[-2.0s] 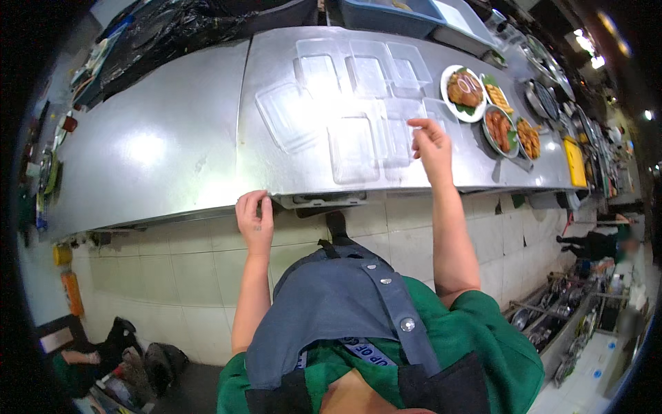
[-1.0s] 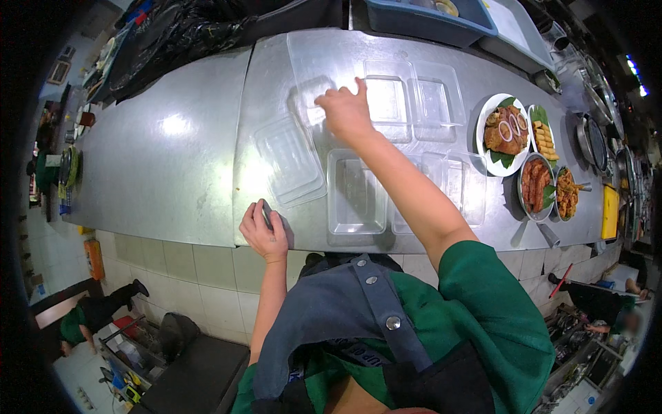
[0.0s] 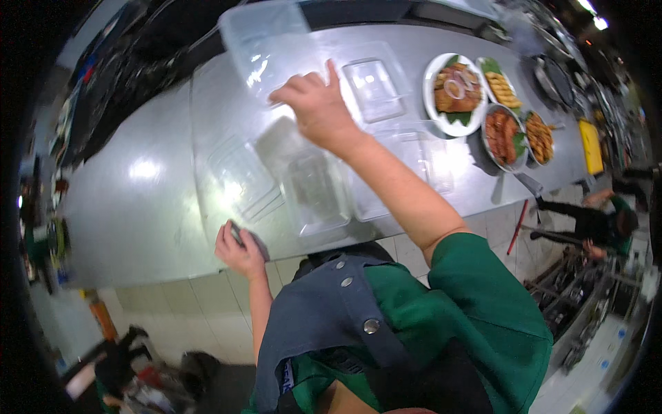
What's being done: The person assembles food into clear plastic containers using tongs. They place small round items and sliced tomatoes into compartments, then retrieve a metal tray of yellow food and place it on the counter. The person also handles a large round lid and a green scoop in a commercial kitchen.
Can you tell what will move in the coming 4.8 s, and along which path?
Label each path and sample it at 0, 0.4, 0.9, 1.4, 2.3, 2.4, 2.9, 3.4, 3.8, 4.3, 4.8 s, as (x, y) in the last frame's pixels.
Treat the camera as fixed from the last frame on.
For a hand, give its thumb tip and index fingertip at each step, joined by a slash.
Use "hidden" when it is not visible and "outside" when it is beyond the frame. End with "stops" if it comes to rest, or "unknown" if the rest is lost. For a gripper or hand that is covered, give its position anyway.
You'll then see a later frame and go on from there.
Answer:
clear plastic container: (269, 50) (359, 74) (587, 181) (556, 172) (558, 156) stops
stack of clear plastic lids: (244, 176) (244, 176) (244, 176) (244, 176) (227, 157) (224, 147) (229, 140) stops
left hand: (243, 231)/(229, 222) (241, 230)/(228, 222) (236, 229)/(225, 221) (306, 261)/(293, 255) (262, 167)/(219, 158) (257, 161)/(217, 150) (335, 212)/(316, 193) (315, 222)/(306, 212) (397, 182)/(394, 167) (531, 204)/(537, 196) (562, 133)/(562, 127)
right hand: (298, 101)/(278, 99) (373, 101)/(374, 93) (569, 203)/(572, 196) (557, 184)/(557, 179) (570, 203)/(571, 195) (571, 201)/(570, 193) (442, 197)/(433, 187) (448, 202)/(442, 192) (480, 220)/(481, 213) (535, 231)/(537, 226) (566, 187)/(566, 183)

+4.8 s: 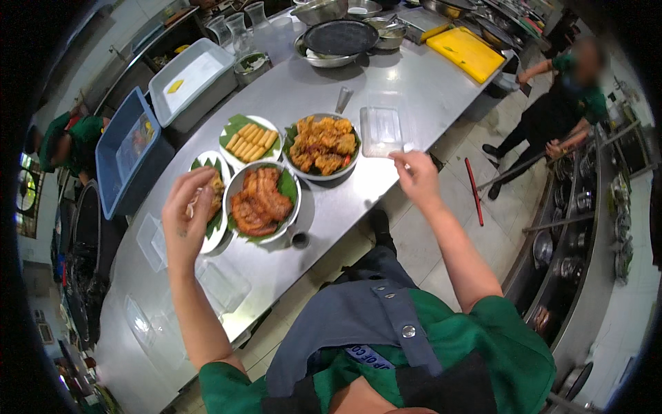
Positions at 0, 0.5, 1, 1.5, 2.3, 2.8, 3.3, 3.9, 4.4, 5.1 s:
large round black lid: (339, 38) (339, 38) (336, 47) (249, 5) (211, 101) (205, 166) (198, 185) (155, 320) (187, 392) (172, 358)
metal tongs: (388, 26) (388, 26) (382, 32) (401, 37) (329, 34) (322, 37) (334, 37) (248, 100) (198, 253) (184, 171)
white peeled boiled egg: hidden hidden hidden hidden hidden (310, 43) (310, 39) (223, 115) (198, 274) (202, 266)
left hand: (209, 189)/(212, 176) (320, 64)/(301, 61) (307, 57)/(295, 59) (220, 61)/(220, 65) (202, 210)/(202, 208) (225, 261)/(224, 262) (227, 280)/(224, 274) (199, 376)/(197, 374) outside (218, 400)/(213, 396)
right hand: (399, 162)/(394, 157) (406, 34)/(402, 29) (389, 25)/(384, 25) (417, 50)/(414, 44) (343, 32)/(340, 29) (333, 34)/(335, 32) (345, 34)/(346, 40) (273, 83)/(274, 91) (201, 233)/(202, 228) (201, 156)/(194, 145)

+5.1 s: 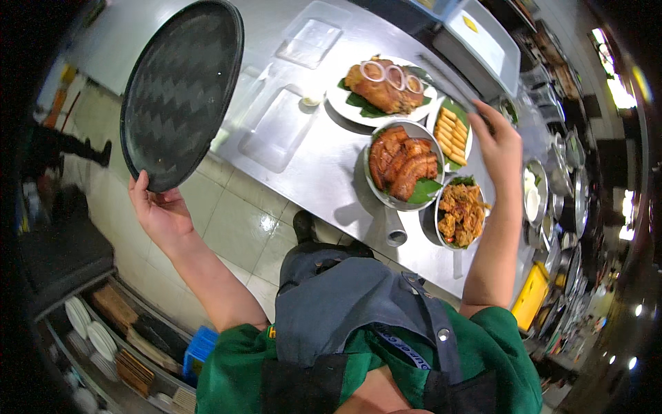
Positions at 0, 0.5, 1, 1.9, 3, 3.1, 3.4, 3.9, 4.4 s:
large round black lid: (182, 95) (523, 173) (529, 186) (536, 196) (536, 196) (536, 196) (536, 196) hidden hidden
metal tongs: (452, 88) (581, 262) (550, 293) (548, 222) hidden hidden hidden hidden hidden
left hand: (139, 178)/(140, 166) (475, 152)/(463, 121) (519, 177)/(510, 163) (417, 293)/(412, 273) (171, 319)/(172, 306) (172, 317)/(173, 305) (161, 302)/(163, 289) (212, 287)/(205, 280) (131, 300)/(127, 298)
right hand: (472, 112)/(477, 99) (569, 278)/(570, 275) (543, 303)/(541, 299) (549, 223)/(557, 225) (444, 75)/(440, 63) (433, 65)/(428, 54) (348, 8)/(341, 4) (132, 194)/(135, 195) (80, 242)/(82, 241)

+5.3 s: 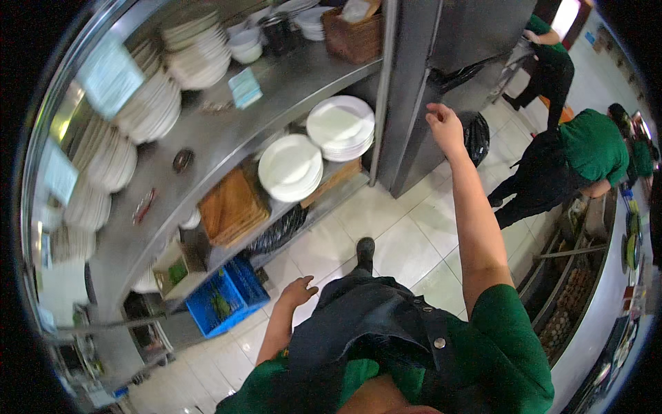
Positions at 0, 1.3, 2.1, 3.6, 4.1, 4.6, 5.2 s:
dark refrigerator door: (445, 129) (479, 127) (494, 142) (478, 94) hidden hidden hidden
plastic tub of pink eggs: hidden (439, 99) (424, 101) (411, 192) (413, 341) outside outside
left hand: (316, 289)/(311, 277) (425, 116)/(423, 119) (418, 104)/(421, 111) (373, 204)/(383, 201) (375, 318)/(386, 320) outside outside
right hand: (429, 116)/(432, 107) (508, 123)/(510, 102) (524, 130)/(522, 115) (501, 103)/(522, 106) (365, 399)/(372, 397) outside outside

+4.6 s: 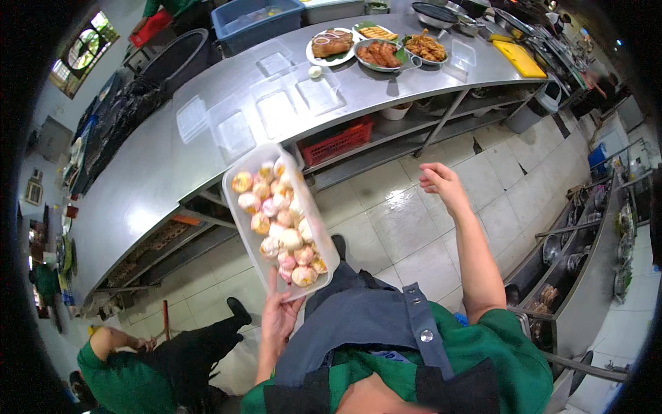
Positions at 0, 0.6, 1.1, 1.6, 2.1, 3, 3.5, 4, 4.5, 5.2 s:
metal tongs: hidden hidden (476, 10) (470, 19) (466, 25) (384, 143) (298, 125) (295, 86) (286, 90) (283, 178)
plastic tub of pink eggs: (279, 221) (362, 122) (341, 118) (343, 112) (393, 128) (345, 188) (304, 190) (295, 197) (290, 198) (286, 204)
peeled salted egg: (291, 239) (291, 239) (291, 239) (291, 239) (291, 239) (291, 239) (318, 194) (291, 98) (295, 103) (295, 103)
left hand: (286, 295)/(276, 268) (356, 178)/(347, 167) (357, 152)/(351, 159) (394, 126)/(370, 130) (449, 146)/(424, 153) (402, 206)/(369, 250) (356, 218)/(337, 233) (342, 231)/(334, 238) (337, 228)/(319, 242) (332, 223)/(313, 245)
right hand: (424, 172)/(418, 170) (398, 126)/(393, 118) (408, 118)/(393, 120) (465, 25)/(466, 23) (473, 29)/(476, 29) (384, 131)/(367, 131) (322, 144)/(317, 147) (308, 77)/(305, 76) (300, 82)/(294, 79) (306, 164)/(294, 169)

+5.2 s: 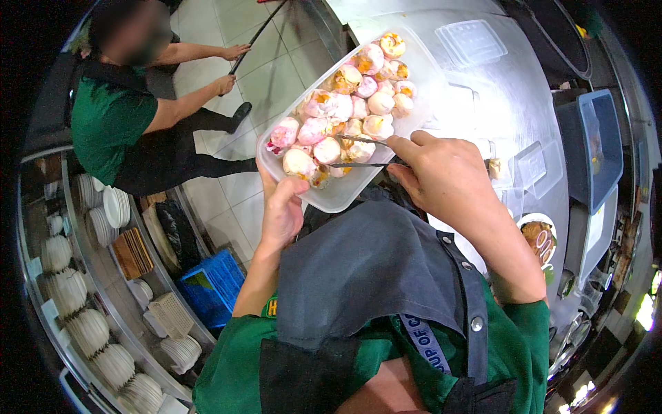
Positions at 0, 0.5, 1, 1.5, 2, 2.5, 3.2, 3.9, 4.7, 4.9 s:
metal tongs: (367, 152) (362, 150) (443, 146) (550, 119) (549, 177) (508, 113) (412, 69) (519, 116) (601, 165) (597, 173)
plastic tub of pink eggs: (346, 116) (345, 116) (346, 114) (349, 111) (346, 111) (356, 112) (357, 123) (371, 118) (392, 124) (376, 117)
peeled pinkish salted egg: (327, 150) (328, 146) (383, 122) (529, 85) (544, 161) (548, 163) (554, 167) stops
peeled pinkish salted egg: (369, 59) (369, 59) (369, 59) (369, 59) (369, 59) (369, 59) (385, 55) (504, 103) (522, 126) (522, 126)
left hand: (300, 181)/(281, 141) (300, 183)/(272, 135) (289, 181)/(288, 155) (282, 185)/(286, 165) (277, 182)/(280, 157) (291, 184)/(289, 150) (309, 189)/(281, 134) (318, 187)/(300, 150) (341, 188)/(332, 151) (339, 181)/(339, 146)
right hand: (399, 170)/(397, 147) (395, 159)/(393, 145) (482, 164)/(468, 154) (559, 144)/(552, 139) (551, 192)/(553, 194) (530, 153)/(530, 137) (442, 88)/(441, 86) (533, 133)/(532, 129) (600, 191)/(598, 180) (593, 191)/(591, 177)

